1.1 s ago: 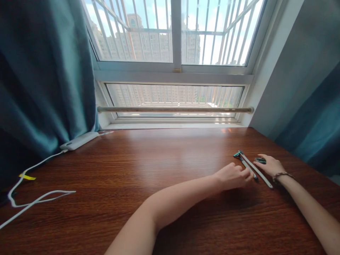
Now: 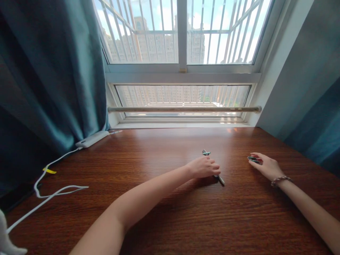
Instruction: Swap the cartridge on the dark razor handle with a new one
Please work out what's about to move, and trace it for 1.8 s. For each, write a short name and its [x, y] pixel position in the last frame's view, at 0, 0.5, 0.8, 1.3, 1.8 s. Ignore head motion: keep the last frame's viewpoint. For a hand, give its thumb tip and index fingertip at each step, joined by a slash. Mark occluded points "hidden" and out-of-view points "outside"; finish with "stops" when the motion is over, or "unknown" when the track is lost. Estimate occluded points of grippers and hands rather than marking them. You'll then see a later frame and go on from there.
dark razor handle: [211, 166] [182, 162] [182, 166] stops
white toothbrush: [215, 171] [185, 167] [185, 165] [188, 162] [189, 162]
clear plastic cartridge case: [254, 159] [196, 159] stops
green and black razor cartridge: [206, 152] [182, 153] stops
left hand: [215, 172]/[216, 173] [183, 172]/[187, 171] [183, 172]/[188, 168] [181, 170]/[189, 164] [181, 168]/[187, 163]
right hand: [250, 161]/[250, 155] [195, 161]/[196, 157] [189, 168]/[190, 164] [186, 179]/[186, 179] [192, 180]/[189, 182]

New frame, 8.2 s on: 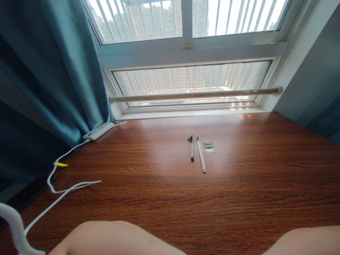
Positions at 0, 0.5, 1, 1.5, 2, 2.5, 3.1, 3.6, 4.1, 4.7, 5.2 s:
dark razor handle: [192, 149] [192, 149] [192, 149] [192, 149] [191, 148] [184, 146] [196, 159] [194, 155] [194, 157] stops
green and black razor cartridge: [190, 138] [190, 138] [190, 138] [190, 138] [188, 136] [175, 134] [208, 150] [204, 146] [202, 150] stops

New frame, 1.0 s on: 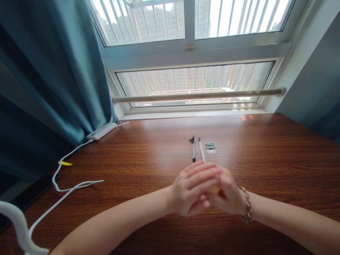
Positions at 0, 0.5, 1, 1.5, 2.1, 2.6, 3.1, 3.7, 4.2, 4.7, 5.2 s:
dark razor handle: [194, 150] [194, 150] [193, 149] [186, 147] [198, 160] [196, 156] [196, 158] [196, 159] [196, 159] [189, 158] [186, 157]
green and black razor cartridge: [192, 139] [192, 139] [190, 137] [177, 134] [210, 151] [205, 147] [204, 151] [205, 152] [205, 152] [206, 147] [200, 164]
left hand: [209, 195]/[211, 172] [198, 161]/[195, 152] [197, 158]/[197, 150] [191, 153]/[188, 145] [200, 170]/[196, 164] [201, 161]/[202, 161] [196, 153]/[198, 165] [197, 153]/[197, 166] [198, 153]/[196, 167] [191, 148]/[197, 159] [193, 150]/[191, 156]
right hand: [210, 174]/[206, 166] [197, 173]/[193, 156] [194, 175]/[192, 158] [196, 173]/[190, 158] [201, 165]/[198, 161] [207, 154]/[201, 143] [206, 158]/[200, 146] [206, 159]/[200, 146] [206, 159]/[200, 146] [209, 152]/[202, 141] [199, 171]/[198, 161]

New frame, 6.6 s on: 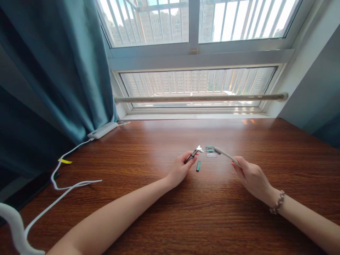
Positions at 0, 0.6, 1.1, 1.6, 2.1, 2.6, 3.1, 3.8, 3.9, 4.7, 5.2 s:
dark razor handle: [192, 155] [197, 165] [197, 163] [196, 159] [196, 167] [195, 167] stops
white toothbrush: [229, 157] [224, 161] [225, 158] [225, 156] [217, 162] [219, 162] [221, 159] [217, 164] [218, 161] [219, 161] [222, 160]
left hand: [197, 158]/[199, 156] [202, 169]/[204, 167] [201, 166]/[203, 167] [199, 163]/[203, 161] [200, 163]/[203, 164] [197, 160]/[203, 161] [197, 161]/[201, 165] [197, 159]/[202, 165] [197, 160]/[202, 165] [197, 160]/[206, 166] [197, 160]/[202, 163]
right hand: [234, 165]/[232, 163] [232, 166]/[232, 168] [232, 164]/[235, 169] [232, 167]/[230, 168] [228, 172]/[223, 167] [227, 171]/[222, 164] [228, 169]/[223, 162] [227, 171]/[221, 164] [228, 170]/[222, 163] [227, 171]/[221, 166] [229, 171]/[224, 167]

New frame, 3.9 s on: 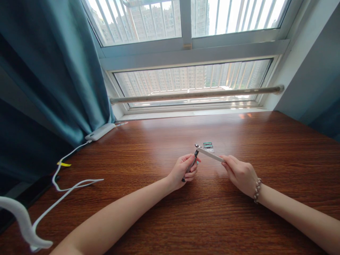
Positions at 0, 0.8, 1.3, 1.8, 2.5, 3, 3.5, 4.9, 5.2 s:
dark razor handle: [192, 162] [191, 165] [191, 164] [190, 162] [192, 158] [190, 162] [190, 166] [185, 158] [183, 159]
white toothbrush: [215, 157] [215, 157] [218, 156] [217, 156] [216, 158] [218, 154] [215, 157] [224, 151] [220, 153]
left hand: [194, 156]/[200, 162] [195, 157]/[203, 162] [194, 157]/[200, 159] [195, 158]/[194, 158] [196, 160]/[194, 159] [192, 156]/[196, 157] [191, 155]/[199, 162] [190, 150]/[189, 154] [188, 151]/[187, 154]
right hand: [225, 165]/[220, 158] [224, 166]/[218, 161] [226, 165]/[221, 162] [225, 166]/[220, 164] [223, 168]/[220, 170] [226, 164]/[219, 163] [224, 167]/[219, 165] [230, 159]/[225, 159] [225, 163]/[223, 162]

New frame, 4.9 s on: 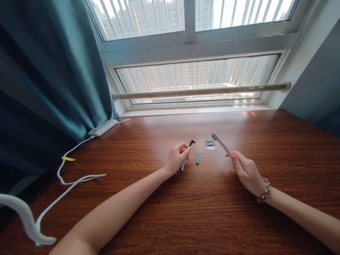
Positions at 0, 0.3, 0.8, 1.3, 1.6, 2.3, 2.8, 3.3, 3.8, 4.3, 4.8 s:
white toothbrush: [226, 149] [222, 151] [231, 151] [230, 169] [210, 156] [177, 150] [188, 164] [187, 165] [192, 161] stops
green and black razor cartridge: [198, 159] [198, 159] [198, 159] [198, 159] [198, 159] [199, 160] [200, 156] [201, 156] [209, 144] stops
left hand: [192, 148]/[191, 151] [189, 148]/[188, 151] [190, 150]/[189, 150] [192, 151]/[189, 148] [193, 147]/[192, 146] [181, 137]/[181, 148] [199, 154]/[203, 162] [199, 153]/[202, 162] [198, 154]/[201, 163] [198, 154]/[199, 163] [198, 155]/[198, 163]
right hand: [232, 157]/[226, 157] [227, 161]/[225, 160] [235, 164]/[228, 161] [233, 171]/[226, 178] [208, 160]/[206, 164] [197, 164]/[199, 159] [200, 163]/[202, 151] [202, 162]/[201, 150] [214, 147]/[208, 146] [214, 147]/[208, 144] [214, 147]/[208, 143]

